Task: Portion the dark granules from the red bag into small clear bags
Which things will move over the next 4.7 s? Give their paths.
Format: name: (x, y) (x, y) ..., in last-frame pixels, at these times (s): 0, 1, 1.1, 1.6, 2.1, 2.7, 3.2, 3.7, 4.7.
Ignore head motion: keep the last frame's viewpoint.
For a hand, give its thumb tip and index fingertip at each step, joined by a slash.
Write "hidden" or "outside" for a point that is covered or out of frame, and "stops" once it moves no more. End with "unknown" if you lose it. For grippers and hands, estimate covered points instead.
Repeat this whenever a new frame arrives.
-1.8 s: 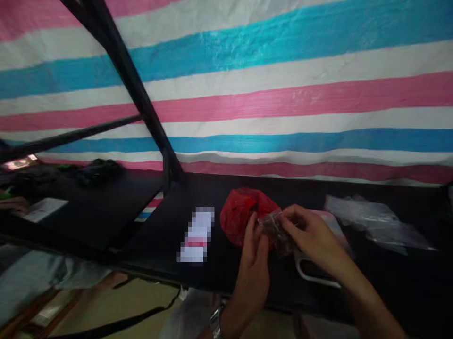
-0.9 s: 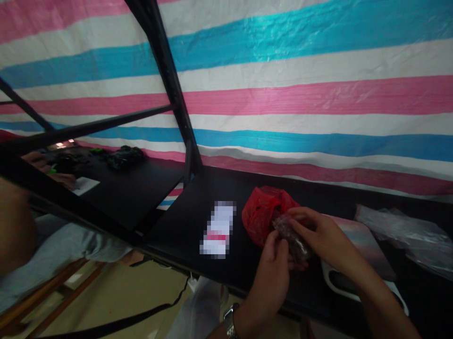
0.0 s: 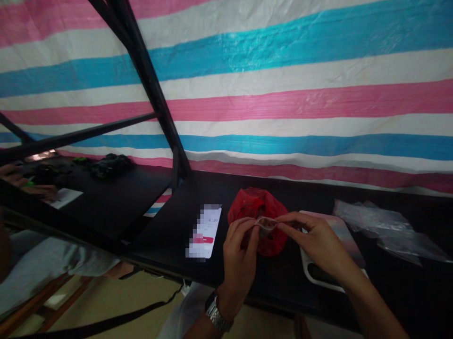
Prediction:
left hand: (255, 226)/(260, 224) (269, 209)/(272, 216) (269, 209)/(272, 216) (268, 208)/(271, 211) (260, 207)/(267, 209) (263, 211)/(270, 210) (265, 210)/(266, 209) (268, 209)/(268, 213) (270, 215)/(271, 220)
right hand: (275, 224)/(271, 224) (275, 212)/(272, 217) (274, 212)/(271, 217) (272, 209)/(274, 216) (267, 210)/(267, 211) (270, 213)/(268, 212) (268, 210)/(266, 211) (274, 209)/(270, 213) (274, 209)/(273, 204)

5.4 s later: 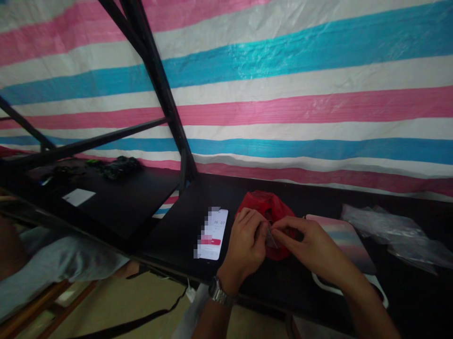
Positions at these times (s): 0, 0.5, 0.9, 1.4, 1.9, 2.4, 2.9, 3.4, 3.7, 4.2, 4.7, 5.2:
small clear zip bag of dark granules: (271, 237) (278, 233) (282, 233) (276, 228) (289, 240) (286, 242) (281, 239) (288, 242) (289, 240) (290, 237) (276, 224) (335, 231)
left hand: (265, 220)/(268, 234) (276, 217)/(273, 233) (280, 218)/(277, 233) (266, 222)/(267, 232) (274, 229)/(272, 236) (280, 233)/(271, 230) (278, 240)/(270, 225) (285, 245)/(279, 230) (285, 246)/(280, 231) (287, 248)/(281, 228) (273, 227)/(268, 214) (276, 226)/(285, 228)
right hand: (271, 232)/(266, 234) (269, 226)/(272, 231) (277, 222)/(283, 233) (282, 212)/(279, 218) (280, 221)/(283, 221) (277, 221)/(273, 224) (277, 222)/(270, 224) (279, 222)/(273, 225) (282, 222)/(274, 224) (285, 219)/(281, 219) (285, 217)/(283, 218) (348, 219)/(347, 223)

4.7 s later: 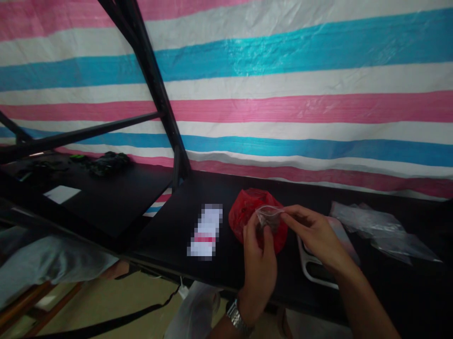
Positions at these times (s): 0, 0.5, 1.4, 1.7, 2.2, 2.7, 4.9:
small clear zip bag of dark granules: (268, 221) (324, 227) (326, 238) (326, 238) (325, 237) (301, 242) (276, 231)
left hand: (266, 224)/(261, 212) (269, 223)/(277, 224) (265, 232)/(275, 234) (260, 232)/(269, 235) (257, 233)/(266, 237) (298, 246)/(291, 228) (279, 231)/(278, 225)
right hand: (278, 214)/(276, 215) (336, 215)/(334, 219) (361, 217)/(351, 217) (349, 216)/(340, 217) (332, 218)/(328, 218) (302, 219)/(302, 227) (282, 218)/(281, 221)

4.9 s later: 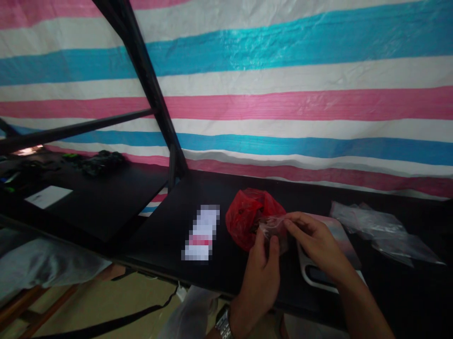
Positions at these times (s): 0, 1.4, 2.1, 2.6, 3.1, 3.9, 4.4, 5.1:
small clear zip bag of dark granules: (275, 233) (325, 237) (326, 236) (307, 222) (280, 235) (273, 236) (278, 237) (298, 202)
left hand: (278, 233)/(277, 227) (267, 231)/(270, 230) (251, 229)/(253, 227) (274, 235)/(272, 226) (271, 217)/(272, 223) (265, 222)/(266, 222) (271, 227)/(275, 229) (247, 223)/(248, 211)
right hand: (281, 220)/(279, 222) (358, 216)/(348, 217) (334, 216)/(326, 215) (318, 216)/(314, 216) (280, 222)/(285, 212) (273, 221)/(281, 211) (274, 224)/(284, 215) (302, 189)/(304, 187)

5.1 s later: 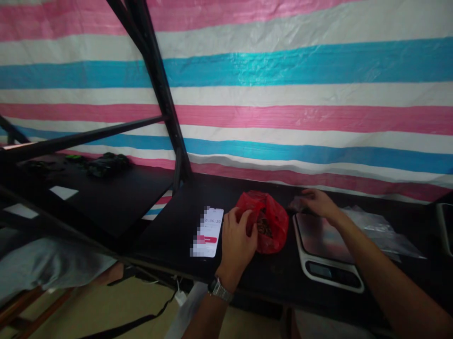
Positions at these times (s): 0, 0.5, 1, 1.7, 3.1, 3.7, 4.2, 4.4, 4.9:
small clear zip bag: hidden hidden hidden (326, 244) (250, 256) (247, 245) (250, 238) (253, 236) (251, 229)
left hand: (251, 222)/(253, 211) (231, 230)/(234, 209) (237, 235)/(245, 218) (281, 255)/(282, 236) (267, 259)/(265, 251) (263, 240)/(260, 236) (263, 239)/(257, 226) (267, 237)/(259, 225) (264, 233)/(259, 221)
right hand: (301, 192)/(303, 190) (285, 225)/(272, 224) unknown

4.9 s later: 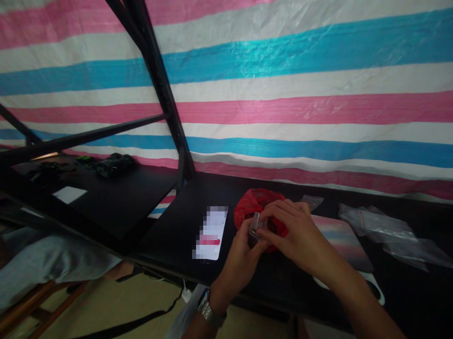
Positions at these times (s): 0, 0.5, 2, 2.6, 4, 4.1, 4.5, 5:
small clear zip bag: (255, 232) (239, 232) (250, 228) (240, 242) (239, 238) (237, 236) (246, 240) (250, 235)
left hand: (269, 236)/(264, 223) (251, 227)/(245, 221) (256, 232)/(249, 218) (252, 231)/(241, 227) (251, 229)/(242, 224) (250, 228)/(242, 224) (258, 236)/(246, 224) (258, 234)/(250, 223)
right hand: (258, 226)/(258, 224) (266, 212)/(268, 214) (251, 223)/(253, 216) (260, 222)/(264, 224) (256, 222)/(256, 228) (257, 221)/(257, 227) (264, 211)/(263, 215) (250, 227)/(252, 222)

